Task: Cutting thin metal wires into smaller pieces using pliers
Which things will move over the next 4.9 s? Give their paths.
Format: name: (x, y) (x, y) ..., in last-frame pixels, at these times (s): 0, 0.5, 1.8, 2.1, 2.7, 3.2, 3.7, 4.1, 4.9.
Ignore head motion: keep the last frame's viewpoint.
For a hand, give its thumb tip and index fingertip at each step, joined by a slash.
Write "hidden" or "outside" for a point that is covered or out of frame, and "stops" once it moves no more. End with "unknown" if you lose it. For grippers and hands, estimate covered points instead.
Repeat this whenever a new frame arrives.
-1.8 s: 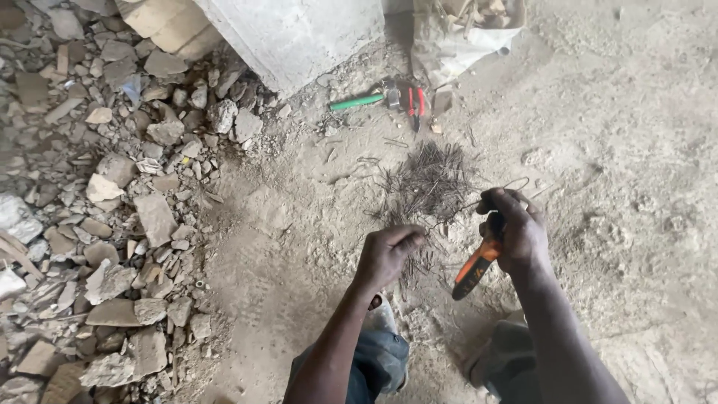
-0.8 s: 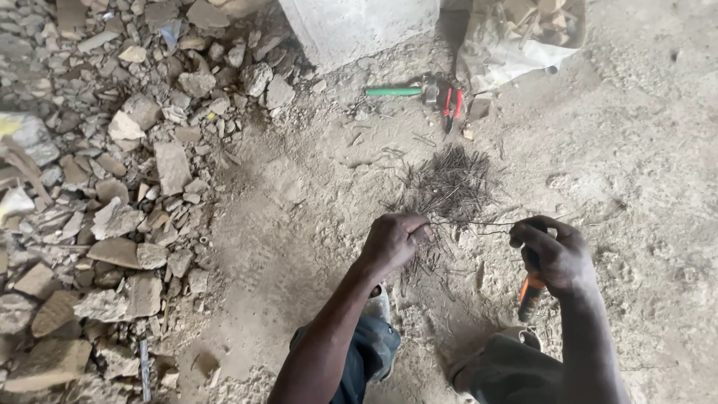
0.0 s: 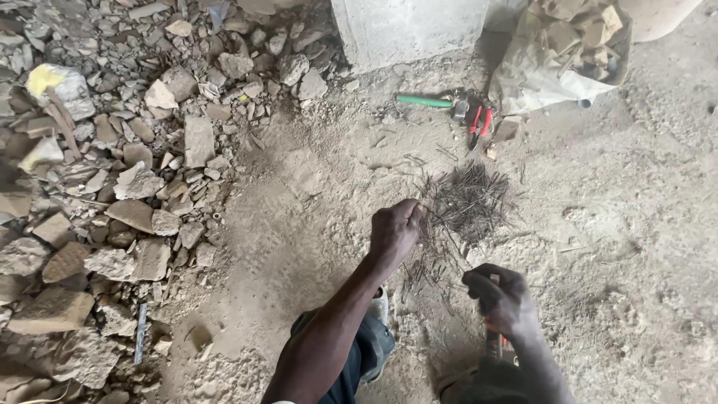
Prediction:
orange and black pliers: (495, 337) hidden (486, 310) (477, 305) (466, 315) (462, 316) (469, 313) (478, 309) (490, 289)
thin metal wire: (458, 251) (431, 263) (452, 253) (454, 255) (440, 273) (440, 278) (443, 260) (451, 245) (592, 214)
left hand: (418, 208)/(419, 212) (417, 205)/(420, 203) (440, 211)/(446, 206) (449, 220)/(458, 216) (434, 224)/(438, 222) (431, 226)/(436, 225) (427, 217)/(433, 209) (426, 213)/(426, 195) (472, 324)/(482, 308)
right hand: (469, 277)/(466, 287) (432, 283)/(430, 288) (463, 249)/(458, 261) (461, 246)/(458, 254) (443, 259)/(442, 265) (443, 259)/(443, 267) (442, 258)/(442, 261) (458, 256)/(452, 250) (566, 231)/(554, 222)

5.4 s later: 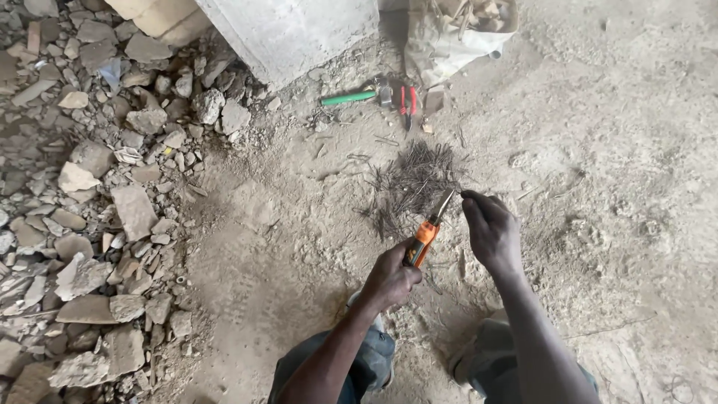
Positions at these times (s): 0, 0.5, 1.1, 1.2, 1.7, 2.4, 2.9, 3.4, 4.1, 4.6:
orange and black pliers: (426, 232) (424, 230) (420, 232) (422, 237) (426, 248) (421, 249) (419, 247) (419, 247) (418, 234) (406, 232)
thin metal wire: (461, 192) (456, 204) (447, 212) (448, 210) (477, 210) (469, 211) (476, 208) (458, 206) (442, 209) (420, 216)
left hand: (417, 279)/(422, 245) (413, 275)/(423, 238) (413, 272)/(421, 245) (413, 274)/(421, 248) (422, 272)/(424, 245) (424, 260)/(421, 240) (417, 263)/(422, 240) (423, 275)/(421, 255) (436, 263)/(422, 258) (426, 255)/(414, 249)
right hand: (465, 197)/(463, 192) (453, 210)/(455, 199) (454, 216)/(448, 209) (463, 207)/(448, 206) (490, 199)/(437, 193) (469, 210)/(430, 205) (474, 205)/(445, 192) (457, 201)/(447, 188) (467, 194)/(447, 184) (433, 215)/(420, 192)

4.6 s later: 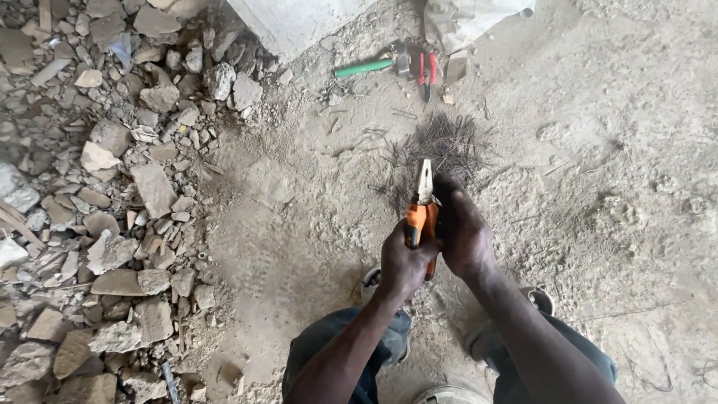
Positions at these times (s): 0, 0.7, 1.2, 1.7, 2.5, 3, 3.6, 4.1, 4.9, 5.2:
orange and black pliers: (422, 215) (408, 209) (391, 203) (413, 219) (422, 228) (421, 229) (413, 238) (412, 239) stops
thin metal wire: (438, 200) (437, 194) (444, 185) (455, 175) (460, 190) (457, 192) (443, 196) (446, 200) stops
left hand: (443, 240)/(430, 234) (432, 233)/(422, 219) (409, 229)/(402, 214) (424, 255)/(416, 245) (432, 251)/(427, 230) (436, 258)/(431, 245) (427, 262)/(429, 253) (427, 257)/(419, 253) (423, 253)/(434, 232) (417, 258)/(412, 255)
right hand: (451, 199)/(437, 173) (455, 193)/(450, 169) (458, 179)/(449, 166) (471, 179)/(464, 163) (474, 183)/(469, 183) (467, 183)/(467, 183) (453, 193)/(450, 194) (454, 195)/(452, 197) (458, 199)/(454, 199) (461, 200)/(457, 201)

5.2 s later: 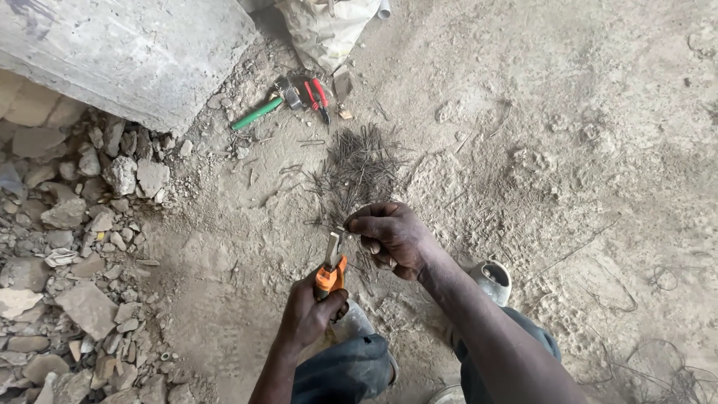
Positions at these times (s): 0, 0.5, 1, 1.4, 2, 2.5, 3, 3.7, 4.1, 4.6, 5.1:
orange and black pliers: (328, 278) (327, 286) (331, 291) (332, 284) (340, 273) (334, 261) (331, 261) (353, 262) (325, 250) (323, 249) (320, 246)
thin metal wire: (343, 232) (344, 240) (344, 243) (347, 239) (359, 229) (362, 210) (357, 217) (373, 202) (351, 215) (346, 245) (338, 247)
left hand: (343, 292)/(339, 290) (346, 303)/(348, 284) (352, 298)/(344, 297) (352, 285)/(343, 289) (360, 275)/(345, 276) (355, 271)/(341, 273) (351, 273)/(337, 276) (363, 284)/(358, 267) (345, 267)/(343, 263) (343, 256)/(341, 258) (346, 251)/(338, 256)
right hand: (351, 226)/(350, 227) (348, 234)/(344, 236) (348, 237)/(343, 238) (352, 234)/(344, 235) (368, 224)/(362, 220) (365, 229)/(370, 205) (369, 225)/(364, 215) (378, 210)/(381, 195) (375, 216)/(362, 206) (356, 248)/(345, 234) (342, 251)/(340, 234)

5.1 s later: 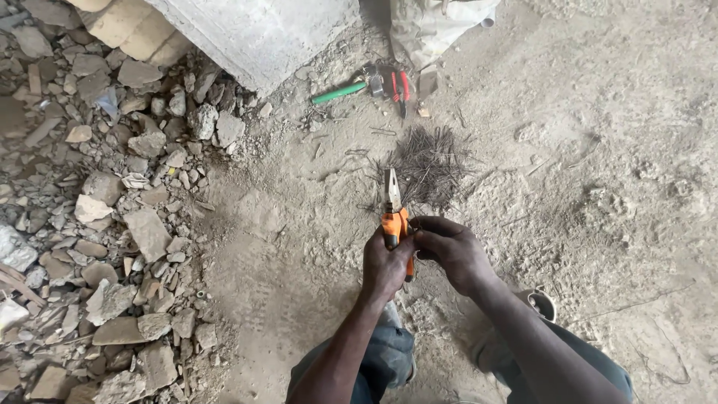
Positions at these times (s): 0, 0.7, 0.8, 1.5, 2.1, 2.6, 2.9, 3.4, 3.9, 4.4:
orange and black pliers: (395, 223) (418, 244) (419, 244) (416, 245) (419, 249) (418, 257) (412, 248) stops
thin metal wire: (412, 229) (448, 202) (448, 203) (448, 205) (452, 205) stops
left hand: (420, 234)/(410, 237) (431, 268)/(425, 262) (431, 267)/(424, 260) (434, 264)/(415, 243) (434, 272)/(418, 255) (430, 276)/(419, 257) (424, 271)/(412, 254) (427, 268)/(413, 251) (425, 268)/(412, 253) (413, 280)/(411, 262)
right hand: (416, 232)/(415, 218) (453, 203)/(454, 194) (453, 205)/(453, 196) (450, 211)/(450, 204) (463, 215)/(457, 204) (464, 220)/(457, 216) (469, 212)/(457, 214) (469, 209)/(465, 221) (463, 210)/(458, 218) (470, 217)/(462, 211)

